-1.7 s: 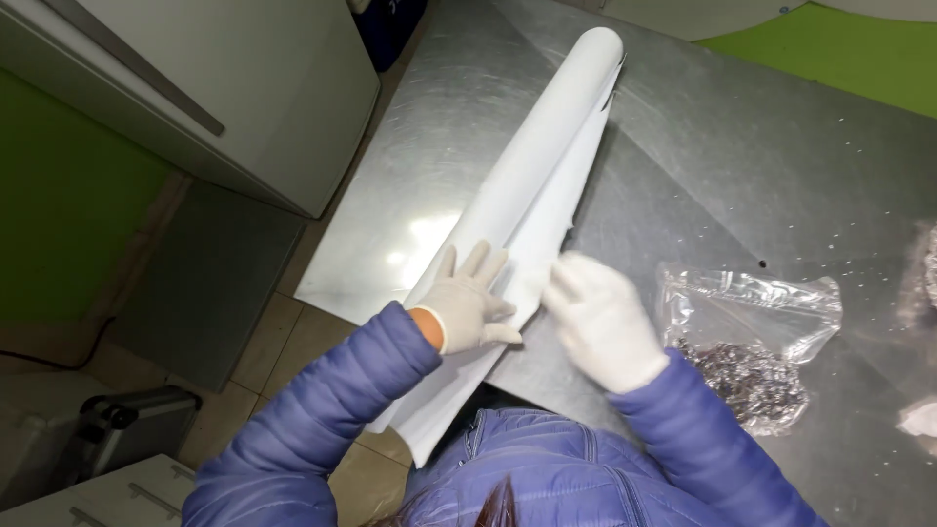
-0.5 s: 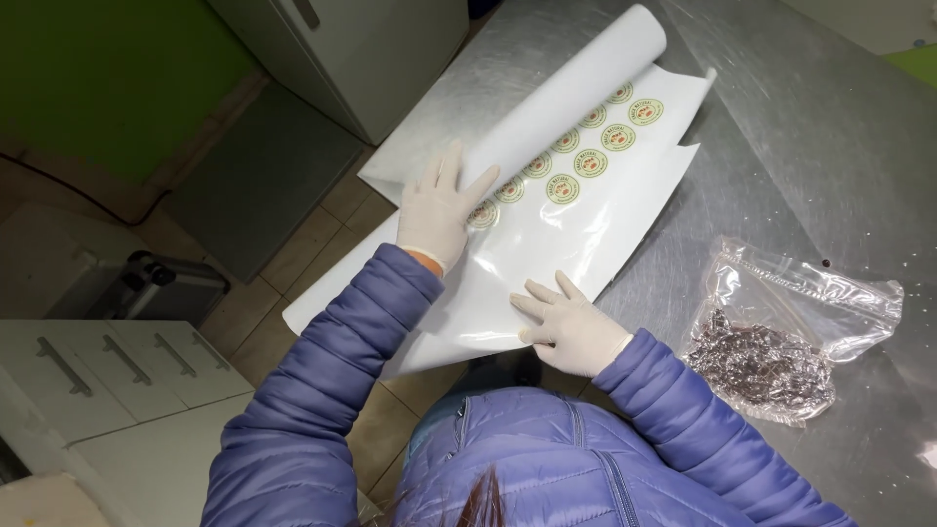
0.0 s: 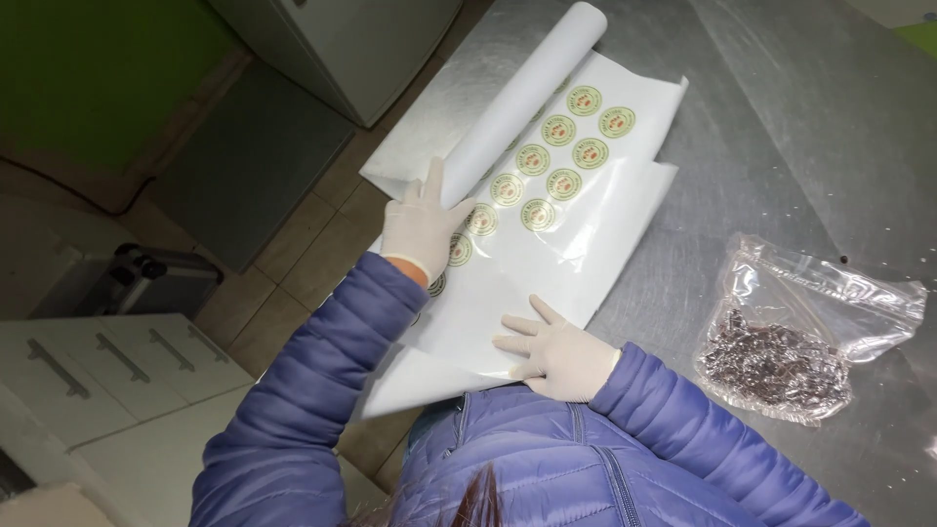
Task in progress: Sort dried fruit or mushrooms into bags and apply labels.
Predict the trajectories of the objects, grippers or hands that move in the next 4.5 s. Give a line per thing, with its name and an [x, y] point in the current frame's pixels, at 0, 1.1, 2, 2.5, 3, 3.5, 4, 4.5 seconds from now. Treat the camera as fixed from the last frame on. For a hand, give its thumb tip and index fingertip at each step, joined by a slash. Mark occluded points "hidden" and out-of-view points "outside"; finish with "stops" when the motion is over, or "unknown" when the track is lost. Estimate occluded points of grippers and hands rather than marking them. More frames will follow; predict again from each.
white roll of sticker sheet: [505, 227] [470, 249] [473, 250] [477, 250] stops
round green label sticker: [537, 215] [537, 215] [482, 271] [487, 268] [487, 267] [493, 265] [499, 263] [500, 260]
left hand: [453, 219]/[478, 200] [485, 296]/[477, 251] [497, 294]/[502, 242] [501, 293]/[504, 240] stops
right hand: [534, 383]/[515, 386] [507, 300]/[517, 248] [502, 284]/[510, 267] [507, 280]/[514, 264] stops

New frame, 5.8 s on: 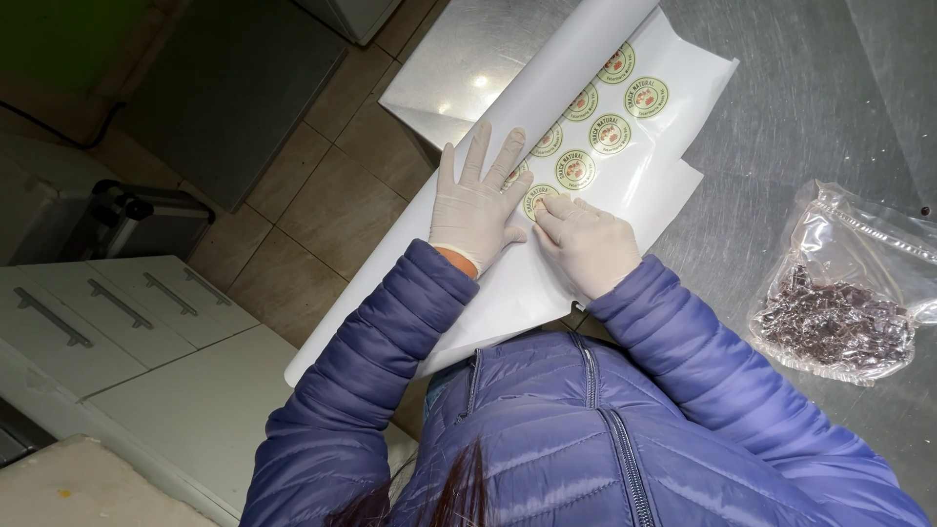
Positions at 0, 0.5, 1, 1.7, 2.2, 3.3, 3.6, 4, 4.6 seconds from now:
white roll of sticker sheet: [502, 187] [501, 189] [503, 189] [527, 185] [581, 107] [835, 174] stops
round green label sticker: [540, 202] [540, 203] [542, 202] [596, 182] [743, 257] outside outside outside outside
left hand: [526, 244]/[528, 177] [524, 244]/[530, 175] [526, 246]/[529, 175] [526, 240]/[531, 183] [562, 38]/[606, 16] outside/[915, 275] outside [930, 250]/[926, 246] outside/[931, 249]
right hand: [539, 229]/[541, 213] [552, 212]/[553, 200] [541, 226]/[541, 215] [620, 182]/[610, 179] [777, 273]/[775, 259] outside outside outside outside

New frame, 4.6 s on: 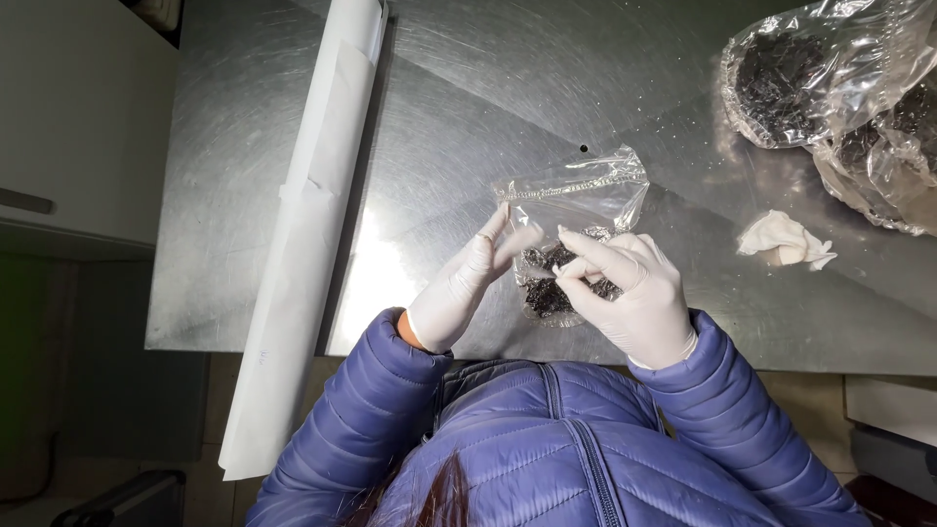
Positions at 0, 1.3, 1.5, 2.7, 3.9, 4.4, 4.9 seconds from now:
clear bag of dried fruit: [571, 234] [571, 234] [571, 234] [594, 260] [595, 242] stops
round green label sticker: [533, 255] [570, 197] [571, 200] [561, 251] [550, 241] hidden hidden
left hand: [482, 235]/[510, 201] [558, 254]/[557, 227] [551, 254]/[546, 216] [531, 242]/[530, 250] [555, 250]/[530, 199] [570, 320]/[559, 241] [566, 331]/[558, 238]
right hand: [568, 278]/[565, 233] [596, 197]/[596, 170] [597, 200]/[597, 172] [576, 237]/[589, 233] [569, 233]/[578, 234] [578, 219]/[584, 225] [645, 192]/[660, 191]

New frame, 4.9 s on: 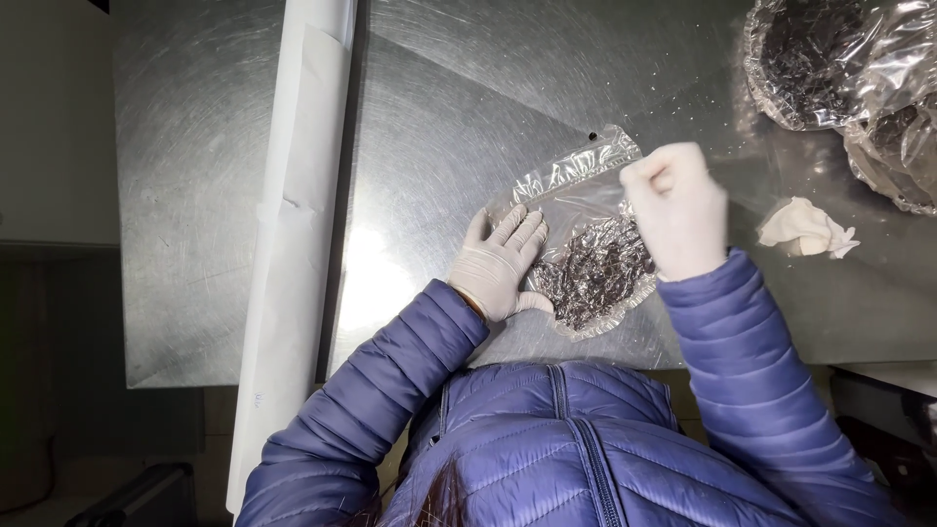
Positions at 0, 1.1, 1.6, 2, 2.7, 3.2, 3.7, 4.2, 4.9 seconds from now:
clear bag of dried fruit: [583, 237] [583, 237] [583, 237] [583, 237] [584, 191] outside [620, 12] stops
clear bag of dried fruit: [827, 59] [827, 59] [827, 59] [827, 59] [827, 59] [827, 59] outside [833, 39] [569, 216]
round green label sticker: hidden [517, 238] [517, 238] [517, 238] [516, 193] outside outside stops
left hand: [553, 318]/[540, 220] [531, 325]/[517, 243] [534, 319]/[520, 243] [533, 318]/[519, 241] [536, 301]/[517, 224] [513, 288]/[487, 229] [496, 290]/[485, 247] [688, 281]/[640, 135] [509, 232]/[526, 218]
right hand: [629, 170]/[645, 168] [554, 261]/[546, 246] [557, 260]/[542, 208] [550, 246]/[533, 199] [631, 179]/[622, 173] outside [872, 36]/[924, 31] [875, 68]/[852, 55] [637, 202]/[646, 154]

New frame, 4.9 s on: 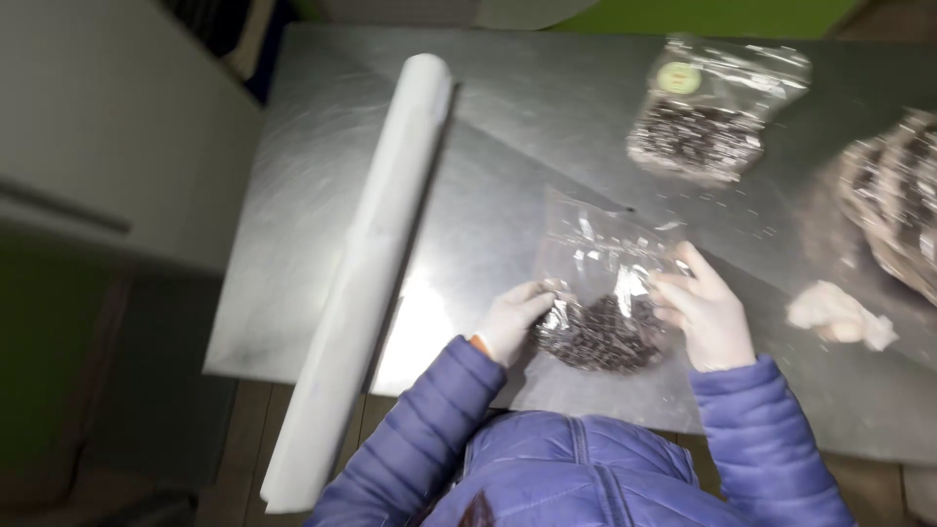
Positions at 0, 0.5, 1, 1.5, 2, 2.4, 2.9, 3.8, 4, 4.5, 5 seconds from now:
white roll of sticker sheet: [363, 278] [318, 289] [286, 288] [275, 319] [297, 334] [272, 380] [237, 400] [221, 415] [212, 413] [200, 409] [193, 411]
clear bag of dried fruit: [605, 290] [574, 288] stops
round green label sticker: hidden hidden hidden [174, 310] [174, 310] [174, 310] [174, 310] [174, 310] [113, 432] [90, 433] [73, 435]
left hand: [550, 294]/[566, 286] [365, 310]/[330, 308] [369, 335]/[342, 269] [298, 308]/[306, 277] [341, 293]/[343, 280] [300, 356]/[316, 330] [304, 384]/[316, 361] [312, 403]/[299, 367] [314, 401]/[301, 361] [312, 390]/[294, 364] [311, 391]/[292, 361]
right hand: [667, 285]/[677, 249] [601, 264]/[616, 225] [414, 338]/[373, 321] [425, 378]/[373, 373] [436, 418]/[391, 418] [421, 444]/[376, 450] [352, 367]/[359, 347] [327, 405]/[320, 357] [311, 394]/[318, 375] [302, 391]/[310, 380] [296, 392]/[305, 386]

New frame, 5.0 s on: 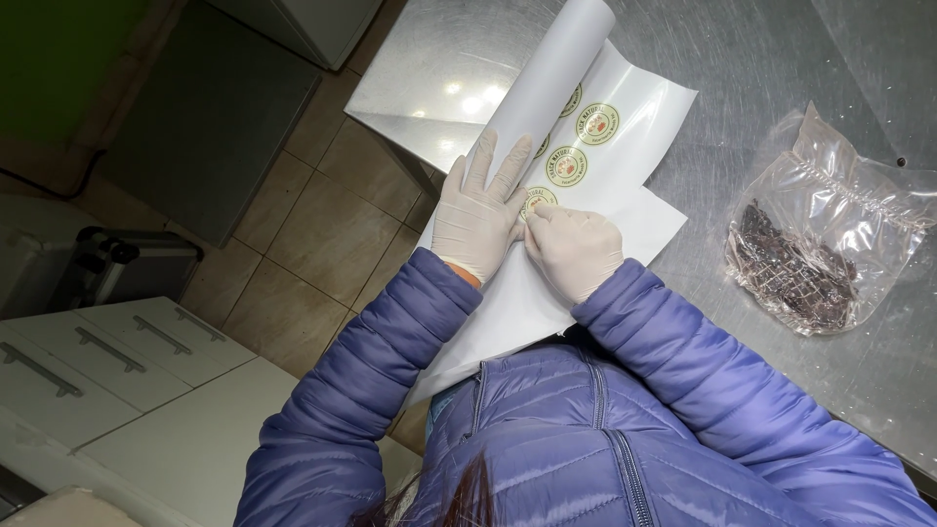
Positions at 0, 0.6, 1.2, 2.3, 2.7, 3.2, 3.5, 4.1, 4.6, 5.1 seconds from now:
white roll of sticker sheet: [498, 212] [498, 208] [499, 210] [504, 213] [505, 213] [522, 197] [539, 174] [618, 84] [778, 104] [773, 157]
round green label sticker: [539, 203] [551, 200] [549, 203] [565, 205] [561, 206] [602, 208] [778, 222] outside outside outside
left hand: [526, 231]/[518, 191] [526, 227]/[516, 192] [525, 236]/[520, 187] [527, 230]/[526, 182] [530, 227]/[527, 184] [502, 200]/[547, 136] [503, 137]/[573, 58] [614, 42]/outside [784, 63]/[773, 42] [920, 304]/outside
right hand: [528, 227]/[538, 224] [529, 229]/[538, 226] [542, 225]/[538, 218] [526, 234]/[535, 222] [537, 221]/[543, 216] [581, 199]/[579, 205] [736, 203]/[714, 196] outside outside outside

